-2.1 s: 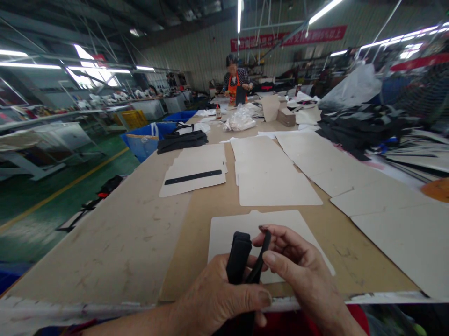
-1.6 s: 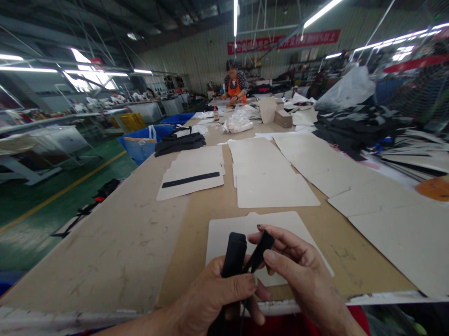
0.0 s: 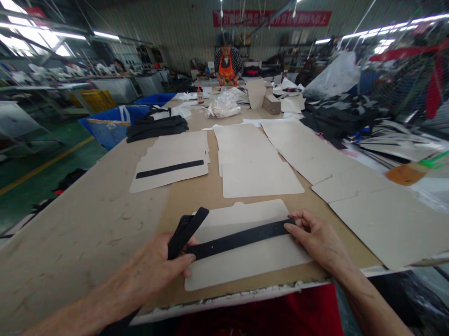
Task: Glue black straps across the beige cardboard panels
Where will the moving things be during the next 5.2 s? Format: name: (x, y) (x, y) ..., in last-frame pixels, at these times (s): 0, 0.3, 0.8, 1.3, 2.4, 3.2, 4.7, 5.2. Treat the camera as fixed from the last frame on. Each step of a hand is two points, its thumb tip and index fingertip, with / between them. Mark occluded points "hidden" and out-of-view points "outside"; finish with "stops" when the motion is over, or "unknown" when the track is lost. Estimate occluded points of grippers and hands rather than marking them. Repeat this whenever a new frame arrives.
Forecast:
bundle of black straps: (180, 239) (182, 235) (185, 235) (191, 242) (195, 237) (206, 247) (163, 242) (42, 230)
black strap: (239, 239) (239, 236) (241, 234) (245, 234) (247, 236) (245, 236) (239, 237) (154, 177)
beige cardboard panel: (244, 243) (244, 243) (244, 243) (244, 243) (244, 243) (244, 243) (238, 233) (154, 179)
left hand: (194, 254)/(195, 251) (195, 246)/(194, 242) (197, 244)/(196, 241) (195, 248)/(200, 247) (198, 244)/(198, 246) (193, 250)/(211, 244) (176, 264)/(176, 249) (106, 186)/(89, 191)

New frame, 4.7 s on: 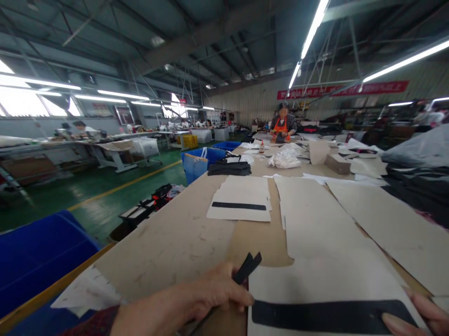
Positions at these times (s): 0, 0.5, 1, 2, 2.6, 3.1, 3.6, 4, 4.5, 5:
bundle of black straps: (240, 275) (175, 227) (207, 197) (298, 248) (253, 315) outside (255, 288) (260, 277) stops
black strap: (326, 315) (240, 212) stops
beige cardboard panel: (328, 308) (241, 214) stops
beige cardboard panel: (333, 241) (333, 241) (333, 241) (332, 242) (329, 315) stops
black strap: hidden hidden hidden hidden hidden (328, 316) (325, 330) (318, 303) stops
left hand: (253, 308)/(248, 290) (209, 208)/(199, 208) (211, 204)/(207, 207) (293, 252)/(295, 249) (309, 321)/(294, 312) outside (272, 309)/(265, 312) (273, 293)/(270, 290) (276, 289)/(274, 286) (275, 290)/(272, 287)

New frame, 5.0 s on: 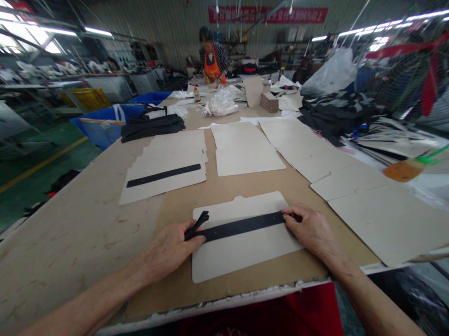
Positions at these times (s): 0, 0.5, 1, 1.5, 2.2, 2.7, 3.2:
bundle of black straps: (194, 229) (195, 231) (198, 234) (199, 230) (204, 228) (158, 261) (195, 239)
left hand: (204, 236)/(205, 234) (203, 239)/(206, 238) (201, 242)/(202, 241) (201, 239)/(199, 239) (203, 238)/(205, 232) (194, 253)/(218, 240) (191, 246)/(202, 239)
right hand: (287, 215)/(280, 215) (287, 216)/(281, 215) (287, 218)/(283, 218) (287, 218)/(284, 217) (286, 217)/(283, 217) (296, 232)/(276, 219) (292, 222)/(286, 210)

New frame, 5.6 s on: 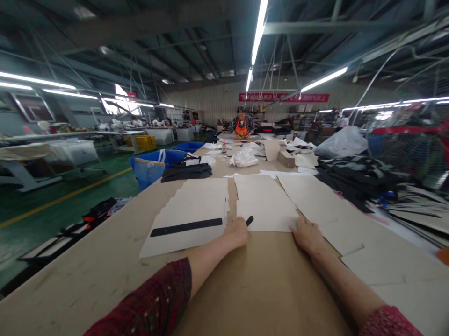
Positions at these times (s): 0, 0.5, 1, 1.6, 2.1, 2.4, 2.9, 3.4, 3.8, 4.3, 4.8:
bundle of black straps: (249, 221) outside outside outside (199, 301) (209, 284) (208, 283) (208, 284) (211, 297) (213, 289) (215, 285)
beige cardboard panel: (268, 215) (273, 307) stops
black strap: hidden hidden hidden outside (266, 315) (264, 297) (261, 294) (260, 295) (267, 298) stops
left hand: (246, 235)/(245, 227) outside/(219, 335) outside outside (222, 317)/(214, 320) (223, 301)/(218, 305) (224, 295)/(219, 298) (222, 293)/(218, 295) (225, 304)/(222, 311) (221, 304)/(221, 304) (220, 301)/(222, 297)
right hand: (292, 227)/(298, 226) outside/(326, 323) (284, 327)/(272, 299) (287, 335)/outside (331, 315)/(322, 316) (321, 295)/(311, 295) (319, 294)/(311, 294) (318, 293)/(309, 292) (317, 295)/(312, 295) (317, 298)/(314, 299) (316, 298)/(314, 299)

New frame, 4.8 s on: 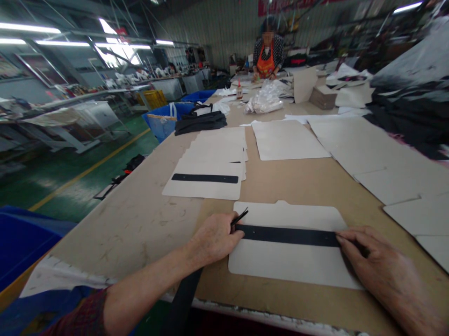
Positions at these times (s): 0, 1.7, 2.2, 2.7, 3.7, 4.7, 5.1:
bundle of black straps: (234, 221) (238, 255) (188, 280) (159, 240) (227, 193) (259, 214) (225, 263)
beige cardboard panel: (290, 243) (289, 253) (237, 246) (199, 192) stops
black strap: (286, 235) (291, 242) (237, 248) (197, 189) stops
beige cardboard panel: (291, 146) (291, 146) (291, 146) (291, 146) (284, 146) (292, 201) (300, 239)
left hand: (239, 233)/(241, 231) (223, 259)/(244, 242) (165, 285)/(196, 256) (142, 252)/(168, 229) (265, 159)/(260, 158) (255, 228)/(256, 220) (264, 280)/(261, 266)
right hand: (340, 238)/(336, 238) (337, 246)/(340, 229) (269, 229)/(265, 214) (224, 180)/(229, 171) (311, 151)/(315, 151) (329, 210)/(332, 202) (351, 276)/(334, 257)

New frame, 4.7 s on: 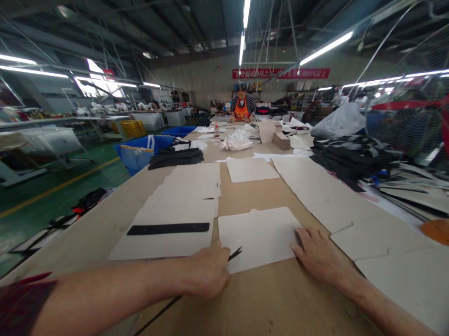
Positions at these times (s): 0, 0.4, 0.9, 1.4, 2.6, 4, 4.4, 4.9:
bundle of black straps: (230, 258) (185, 331) (237, 333) (193, 303) (211, 270) (212, 269) (213, 268) (221, 274)
beige cardboard panel: (261, 238) (263, 283) stops
black strap: hidden hidden (251, 319) (264, 305) (259, 272) (263, 272) stops
left hand: (225, 276)/(227, 264) outside/(226, 326) outside (214, 319)/(209, 326) (221, 278)/(223, 273) (217, 275)/(217, 275) (216, 275)/(216, 272) (215, 278)/(221, 270)
right hand: (294, 244)/(296, 235) (307, 319)/(294, 300) (262, 326)/(261, 318) (318, 292)/(317, 284) (306, 262)/(304, 265) (306, 266)/(305, 267) stops

